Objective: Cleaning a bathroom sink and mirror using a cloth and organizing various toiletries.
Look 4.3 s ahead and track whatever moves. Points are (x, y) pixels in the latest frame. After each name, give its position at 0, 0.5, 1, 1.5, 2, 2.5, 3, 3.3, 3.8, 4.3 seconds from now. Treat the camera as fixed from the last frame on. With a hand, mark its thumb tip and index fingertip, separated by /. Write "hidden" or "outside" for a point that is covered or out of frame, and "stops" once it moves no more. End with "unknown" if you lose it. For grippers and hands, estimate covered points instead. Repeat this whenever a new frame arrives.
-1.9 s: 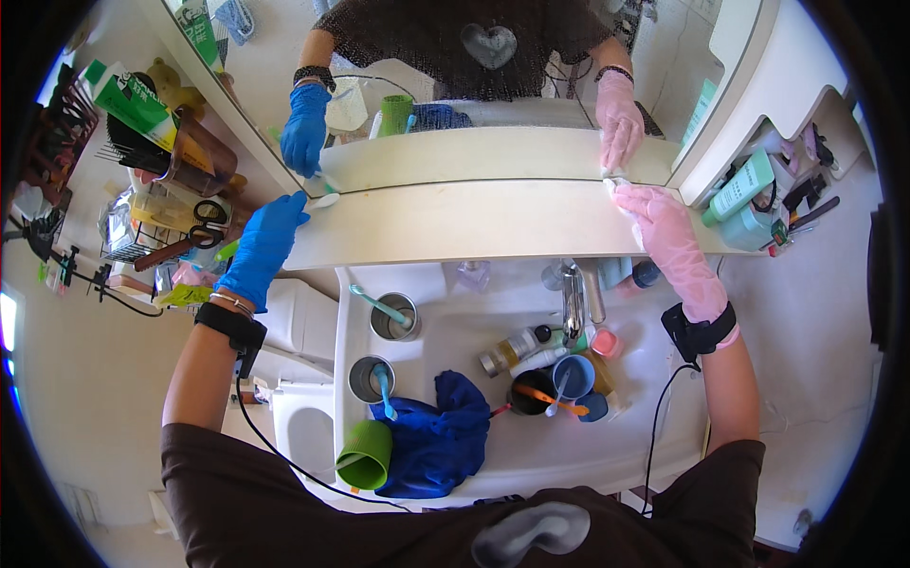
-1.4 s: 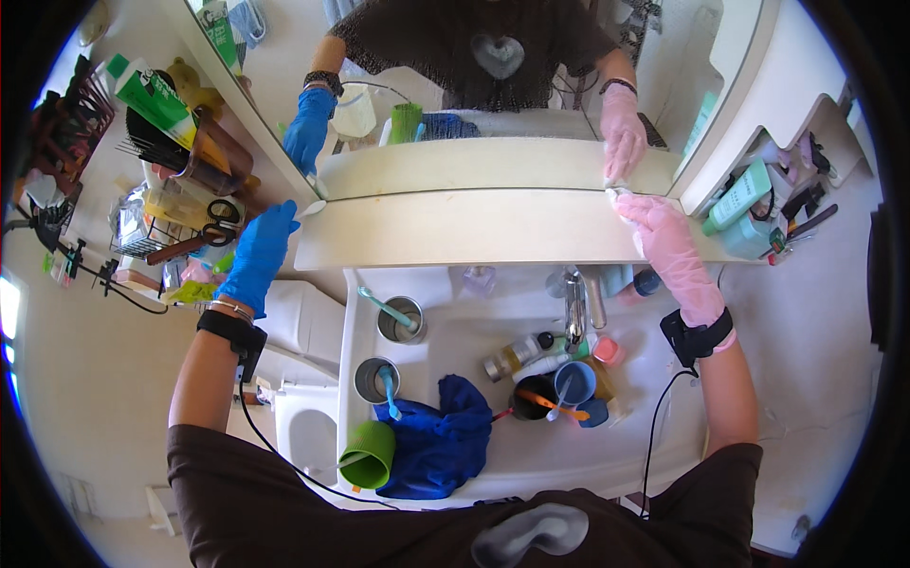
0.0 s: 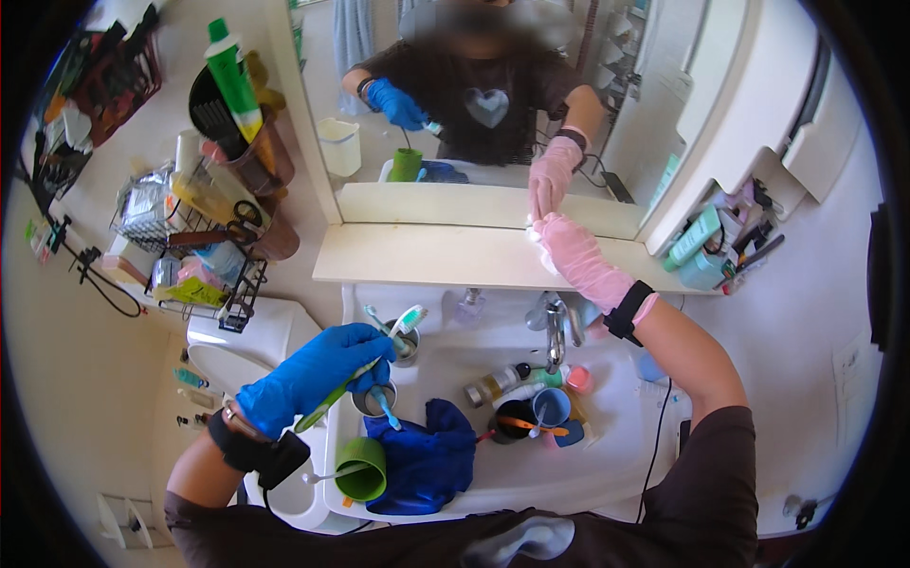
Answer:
green and white toothbrush: (363, 368) (315, 391) (308, 388) (407, 335) (580, 270) (660, 268) (659, 278) stops
crumpled white wipe: (543, 244) (378, 229) (376, 227) (622, 249) (558, 282) stops
left hand: (384, 344)/(390, 362) (310, 386)/(323, 401) (307, 384)/(320, 397) (423, 320)/(433, 321) (586, 265)/(580, 263) (518, 308)/(544, 266) (503, 310)/(542, 268) stops
right hand: (541, 236)/(540, 228) (379, 237)/(371, 232) (382, 242)/(377, 235) (628, 262)/(624, 255) (594, 305)/(590, 267) (673, 288)/(666, 264) (665, 290)/(665, 278) stops

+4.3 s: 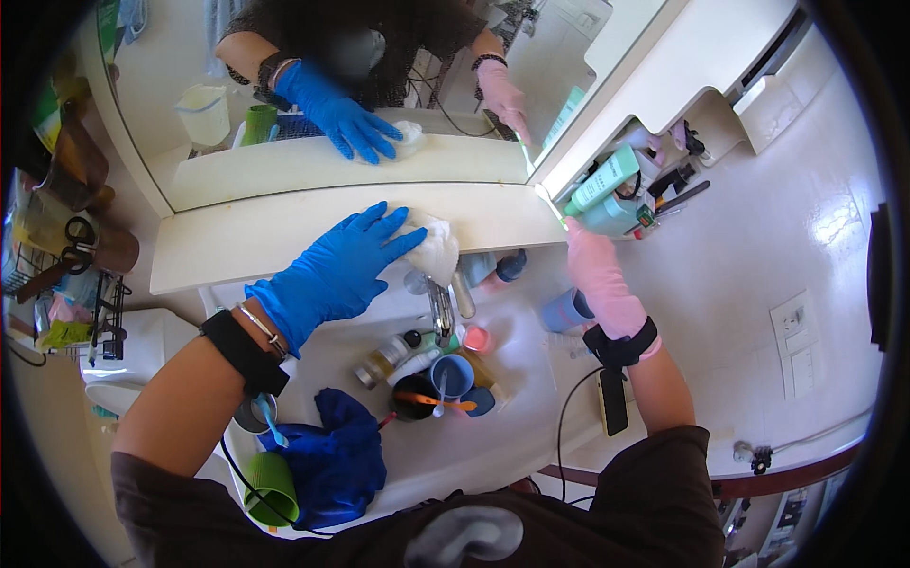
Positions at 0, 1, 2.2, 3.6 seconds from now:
green and white toothbrush: (564, 223) (590, 222) (614, 275) (630, 320)
crumpled white wipe: (435, 247) (435, 247) (538, 198) (561, 209)
left hand: (375, 287)/(417, 230) (373, 288)/(414, 230) (516, 204)/(541, 200) (537, 245)/(555, 221)
right hand: (574, 243)/(570, 223) (600, 233)/(595, 217) (633, 310)/(629, 286) (647, 344)/(640, 324)

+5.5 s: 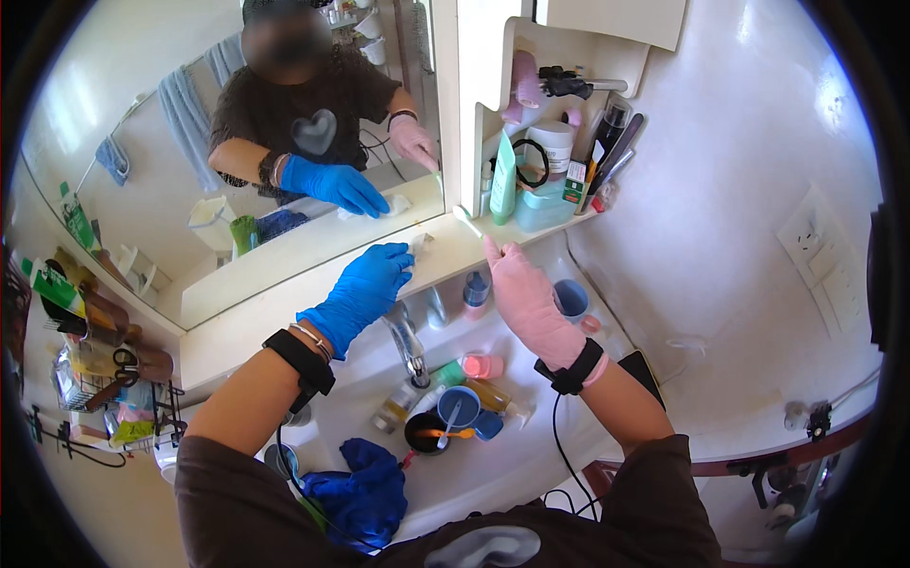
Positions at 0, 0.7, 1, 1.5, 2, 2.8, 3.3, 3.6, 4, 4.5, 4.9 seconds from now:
green and white toothbrush: (485, 241) (463, 258) (451, 254) (459, 247) (459, 245) (541, 324) (551, 341) (544, 336) (548, 346) (549, 283) (506, 203)
crumpled white wipe: (419, 247) (416, 246) (418, 244) (419, 243) (420, 243) (433, 211) (439, 211) hidden hidden hidden hidden
left hand: (408, 276)/(410, 265) (406, 278)/(411, 263) (406, 276)/(411, 263) (407, 278)/(413, 267) (407, 277)/(414, 265) (431, 256)/(441, 235) (431, 247)/(455, 223) (440, 260)/(468, 236) (455, 261)/(482, 233) (459, 274)/(485, 241) (448, 276)/(468, 242)
right hand: (496, 289)/(497, 238) (460, 276)/(469, 249) (452, 270)/(466, 241) (452, 263)/(469, 238) (452, 263)/(470, 244) (558, 365)/(550, 324) (567, 387)/(562, 342) (562, 381)/(555, 336) (569, 387)/(558, 344) (562, 318)/(559, 275) (517, 232)/(515, 199)

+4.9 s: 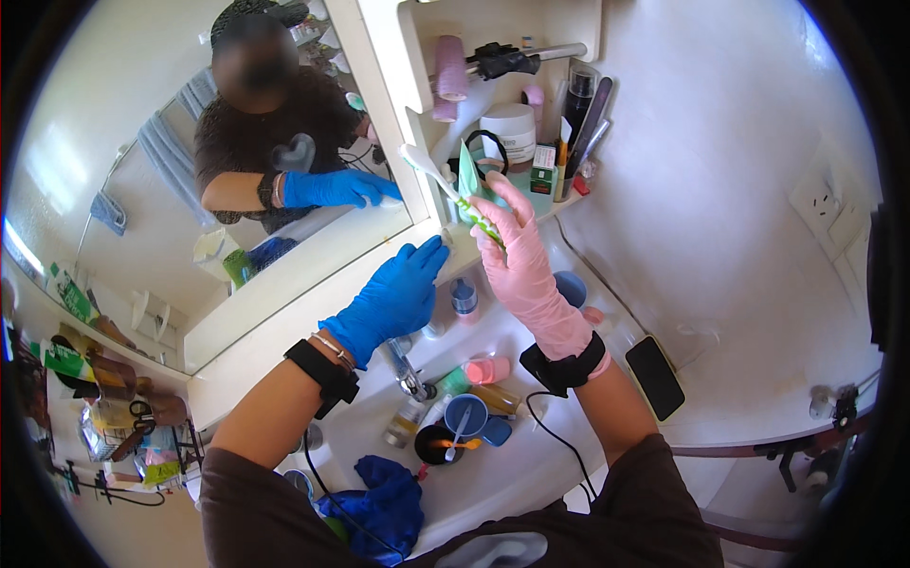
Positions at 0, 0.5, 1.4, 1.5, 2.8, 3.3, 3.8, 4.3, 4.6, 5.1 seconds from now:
green and white toothbrush: (466, 207) (464, 191) (467, 194) (466, 195) (473, 230) (447, 273) (429, 287) (526, 343) stops
crumpled white wipe: hidden hidden hidden hidden (413, 266) (405, 259) (394, 252) (416, 233) (401, 221) hidden
left hand: (424, 290)/(441, 251) (440, 270)/(452, 232) (443, 275)/(456, 238) (443, 274)/(457, 236) (395, 292)/(420, 255) (402, 284)/(409, 254) (389, 269)/(400, 240) (433, 272)/(446, 245) (417, 257)/(421, 237) (437, 269)/(456, 239)
right hand: (485, 236)/(474, 201) (475, 214)/(473, 182) (481, 216)/(475, 186) (482, 216)/(476, 186) (500, 257)/(487, 224) (446, 280)/(452, 267) (429, 295)/(439, 275) (533, 362)/(521, 324) (537, 370)/(523, 332) (531, 370)/(519, 334)

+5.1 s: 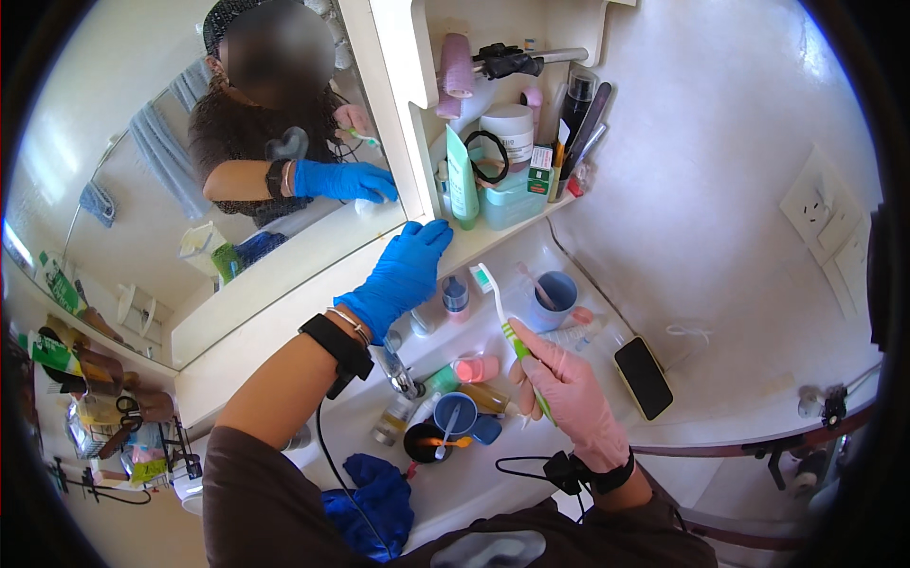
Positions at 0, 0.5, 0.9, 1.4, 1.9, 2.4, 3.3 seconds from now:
green and white toothbrush: (515, 338) (524, 344) (504, 342) (525, 341) (578, 368) (541, 392) (522, 450)
crumpled white wipe: hidden hidden hidden (361, 249) (323, 409) (380, 478) hidden
left hand: (431, 266)/(451, 237) (453, 267)/(445, 242) (448, 264)/(443, 236) (366, 279)/(377, 256) (293, 409)/(314, 364) (370, 478)/(376, 433) outside/(317, 560)
right hand: (525, 367)/(514, 332) (537, 369)/(523, 335) (519, 365)/(502, 334) (543, 362)/(527, 332) (578, 378)/(579, 365) (535, 398)/(534, 370) (374, 512)/(361, 464)

